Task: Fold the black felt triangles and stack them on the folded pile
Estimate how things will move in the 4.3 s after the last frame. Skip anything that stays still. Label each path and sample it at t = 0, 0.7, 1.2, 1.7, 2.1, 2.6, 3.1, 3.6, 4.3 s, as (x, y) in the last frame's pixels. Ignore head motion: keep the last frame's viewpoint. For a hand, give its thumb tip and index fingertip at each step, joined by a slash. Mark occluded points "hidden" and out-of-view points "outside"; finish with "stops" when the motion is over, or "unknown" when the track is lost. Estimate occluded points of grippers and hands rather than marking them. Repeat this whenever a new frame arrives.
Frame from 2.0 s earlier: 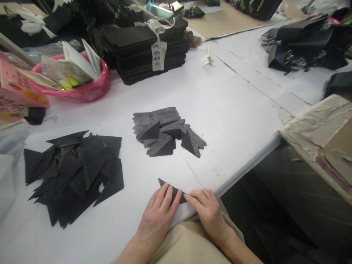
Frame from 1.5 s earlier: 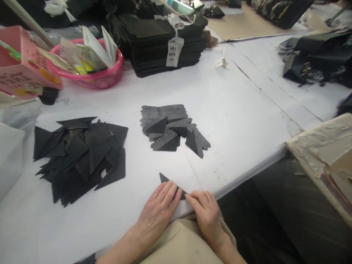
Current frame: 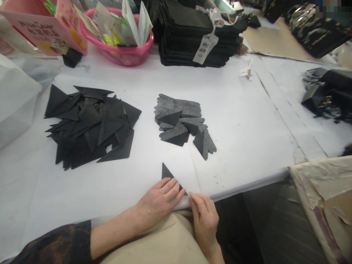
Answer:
black felt triangle: (170, 178) (169, 177) (170, 179) (173, 183) (173, 183) (173, 184) (170, 182) (166, 179) (159, 183)
left hand: (176, 199)/(185, 191) (176, 199)/(184, 191) (175, 199)/(184, 190) (167, 187)/(176, 180) (168, 185)/(173, 174) (166, 185)/(173, 173) (164, 184)/(166, 166) (163, 179)/(152, 154) (165, 176)/(163, 180)
right hand: (194, 200)/(190, 194) (192, 200)/(186, 195) (196, 206)/(189, 197) (186, 199)/(182, 189) (183, 199)/(181, 189) (191, 205)/(186, 196) (178, 184)/(180, 181) (173, 184)/(176, 190) (172, 189)/(172, 197)

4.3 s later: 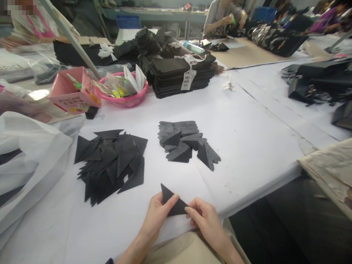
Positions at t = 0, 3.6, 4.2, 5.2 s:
black felt triangle: (205, 155) (206, 157) (207, 154) (242, 145)
right hand: (187, 206)/(188, 215) (209, 165)/(214, 162) (212, 163)/(214, 165) (248, 156)/(243, 159)

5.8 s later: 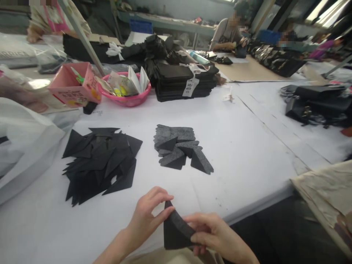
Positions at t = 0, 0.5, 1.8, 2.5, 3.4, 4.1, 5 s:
black felt triangle: (177, 230) (181, 211) (171, 210) stops
left hand: (171, 204)/(173, 199) (170, 205)/(172, 205) (164, 200)/(168, 196) (163, 200)/(167, 196) (161, 203)/(167, 194) (162, 204)/(169, 195) (165, 208)/(172, 198)
right hand: (193, 236)/(182, 224) (195, 209)/(190, 206) (178, 206)/(170, 199) (176, 206)/(168, 199) (179, 208)/(172, 200) (181, 212)/(174, 200) (184, 215)/(177, 206)

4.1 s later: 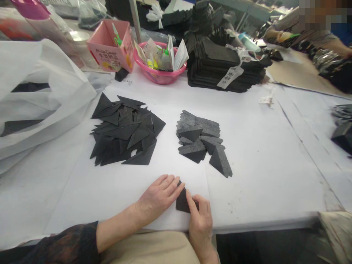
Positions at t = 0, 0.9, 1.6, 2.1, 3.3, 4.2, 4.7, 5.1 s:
left hand: (175, 192)/(183, 185) (178, 197)/(185, 189) (181, 200)/(188, 193) (183, 204)/(191, 197) (191, 216)/(197, 210) (191, 218)/(200, 212) (190, 220)/(200, 212) (190, 221)/(200, 214)
right hand: (191, 204)/(188, 191) (195, 209)/(191, 198) (198, 215)/(194, 204) (202, 222)/(197, 208) (205, 224)/(201, 214) (206, 226)/(203, 219) stops

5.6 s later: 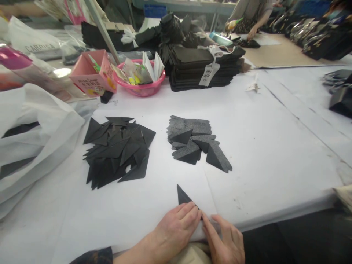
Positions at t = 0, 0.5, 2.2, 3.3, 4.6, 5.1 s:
black felt triangle: (185, 199) (190, 207) hidden hidden (137, 159) (137, 159)
black felt triangle: (217, 158) (217, 158) (215, 154) (219, 157) (195, 203) (195, 201)
left hand: (193, 223)/(201, 213) (178, 201)/(184, 190) (167, 178)/(172, 173) (209, 165)/(215, 160) (195, 218)/(198, 219) (191, 207)/(192, 211)
right hand: (211, 229)/(205, 217) (215, 232)/(209, 220) (216, 159)/(221, 156) (227, 155)/(222, 150) (237, 164)/(235, 163) (196, 193)/(199, 194)

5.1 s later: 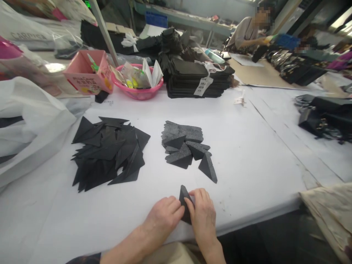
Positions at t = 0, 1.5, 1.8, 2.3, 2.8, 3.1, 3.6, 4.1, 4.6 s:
black felt triangle: (185, 204) (178, 207) (177, 206) (178, 207) (177, 206) (176, 204) (177, 205) stops
left hand: (181, 209)/(181, 214) (174, 195)/(178, 191) (174, 195)/(176, 192) (174, 195)/(176, 192) (173, 193)/(176, 190) (173, 193)/(176, 189) (171, 195)/(177, 189) (170, 197)/(177, 190) (169, 199)/(179, 192)
right hand: (187, 195)/(189, 197) (183, 201)/(178, 195) (182, 201)/(178, 195) (183, 201)/(178, 195) (182, 199)/(177, 193) (181, 196)/(176, 190) (185, 205)/(180, 197) stops

